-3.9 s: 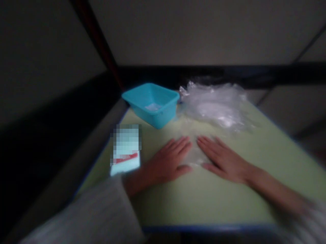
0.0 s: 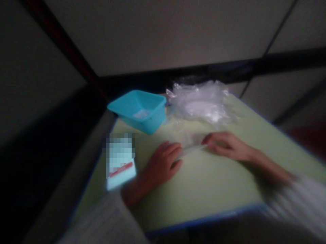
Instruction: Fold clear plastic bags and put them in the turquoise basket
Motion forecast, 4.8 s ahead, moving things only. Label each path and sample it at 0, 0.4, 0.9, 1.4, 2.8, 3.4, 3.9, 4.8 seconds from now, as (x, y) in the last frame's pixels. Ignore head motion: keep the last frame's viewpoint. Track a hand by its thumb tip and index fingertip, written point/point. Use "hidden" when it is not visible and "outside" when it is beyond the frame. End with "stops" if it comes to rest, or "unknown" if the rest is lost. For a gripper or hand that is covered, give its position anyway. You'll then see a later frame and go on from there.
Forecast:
clear plastic bag: (188, 141) (192, 141) (197, 164) (195, 157) (190, 155) (191, 156) (190, 154) (186, 156)
left hand: (179, 160)/(184, 150) (177, 152)/(182, 152) (178, 147)/(173, 154) (180, 164)/(176, 147) (169, 143)/(166, 138) (183, 151)/(179, 138) (174, 145)/(171, 136) (175, 143)/(170, 137)
right hand: (209, 147)/(204, 148) (210, 137)/(213, 143) (204, 138)/(209, 142) (204, 137)/(209, 140) (206, 171)/(193, 139) (200, 148)/(196, 148) (206, 139)/(208, 140) (208, 174)/(215, 179)

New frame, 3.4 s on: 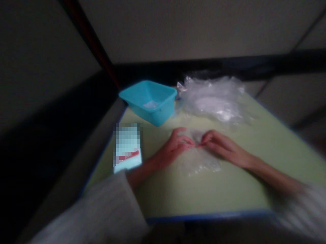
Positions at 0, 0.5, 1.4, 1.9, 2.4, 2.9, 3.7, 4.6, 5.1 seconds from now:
clear plastic bag: (197, 152) (196, 150) (192, 151) (193, 152) (193, 151) (193, 153) (193, 145) stops
left hand: (189, 146)/(187, 133) (180, 139)/(178, 130) (182, 137)/(177, 131) (181, 139)/(179, 135) (181, 139)/(179, 136) (181, 139)/(179, 136) (181, 139)/(179, 136) (181, 138)/(178, 135) (174, 137)/(174, 133)
right hand: (208, 145)/(203, 145) (215, 137)/(216, 139) (214, 172)/(220, 178) (214, 171)/(220, 178) (214, 169)/(217, 177) (218, 172)/(220, 176) (221, 168)/(216, 171) (216, 157)/(204, 156) (217, 158)/(209, 156)

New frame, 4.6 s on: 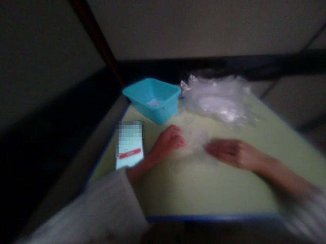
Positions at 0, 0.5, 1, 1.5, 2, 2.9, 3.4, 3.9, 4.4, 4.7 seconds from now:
clear plastic bag: (194, 144) (194, 146) (194, 145) (197, 139) (196, 136) (199, 137) (207, 153) (205, 166) (208, 172) (209, 173)
left hand: (183, 137)/(180, 133) (176, 135)/(176, 132) (176, 136)/(176, 133) (175, 136)/(175, 132) (174, 136)/(175, 130) (183, 146)/(179, 129) (206, 178)/(201, 161) (195, 151)/(193, 145) (195, 153)/(199, 139) (193, 153)/(194, 132)
right hand: (218, 157)/(206, 156) (219, 159)/(211, 157) (220, 158)/(212, 157) (218, 146)/(221, 153) (214, 137)/(214, 125) (216, 137)/(219, 123) (217, 138)/(217, 126) (208, 142)/(207, 130) (205, 147)/(200, 133) (206, 147)/(202, 132)

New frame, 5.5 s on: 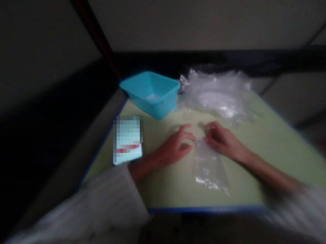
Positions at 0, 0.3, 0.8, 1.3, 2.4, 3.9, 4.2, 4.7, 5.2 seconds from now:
clear plastic bag: (209, 165) (209, 165) (210, 164) (215, 162) (214, 157) (215, 160) (209, 152) (199, 139) (199, 141)
left hand: (190, 147)/(193, 127) (191, 148)/(200, 135) (192, 151)/(201, 143) (192, 151)/(201, 143) (187, 143)/(194, 136) (194, 158)/(202, 143) (192, 154)/(198, 139) (189, 144)/(187, 135) (193, 147)/(190, 147)
right hand: (207, 140)/(206, 131) (207, 140)/(205, 132) (209, 137)/(210, 129) (209, 138)/(209, 134) (210, 136)/(212, 130) (238, 162)/(241, 163) (227, 143)/(229, 146) (223, 160)/(222, 162) (222, 144)/(222, 146)

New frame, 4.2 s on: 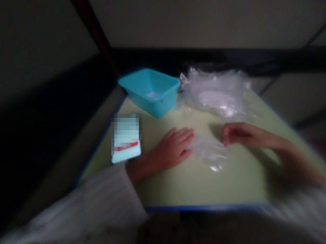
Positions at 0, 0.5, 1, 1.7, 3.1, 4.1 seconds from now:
clear plastic bag: (208, 150) (198, 138) (199, 139) (199, 137) (200, 141) (199, 138)
left hand: (191, 153)/(197, 138) (188, 142)/(186, 133) (192, 146)/(189, 145) (201, 178)/(213, 159) (190, 148)/(194, 151) (191, 148)/(193, 149)
right hand: (226, 142)/(228, 145) (222, 159)/(221, 161) (221, 142)/(221, 145) (216, 130)/(217, 129) (214, 157)/(216, 160) (211, 158)/(203, 144)

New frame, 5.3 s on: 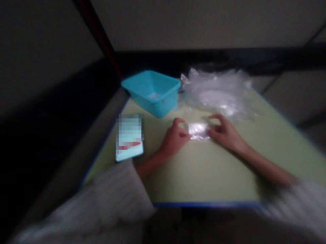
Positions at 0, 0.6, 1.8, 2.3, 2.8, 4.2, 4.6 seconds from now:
clear plastic bag: (199, 131) (198, 136) (195, 136) (196, 139) (197, 138) stops
left hand: (190, 137)/(185, 125) (192, 142)/(187, 123) (191, 139)/(191, 128) (199, 155)/(196, 134) (198, 156)/(196, 134) (191, 162)/(194, 136) (191, 162)/(195, 137)

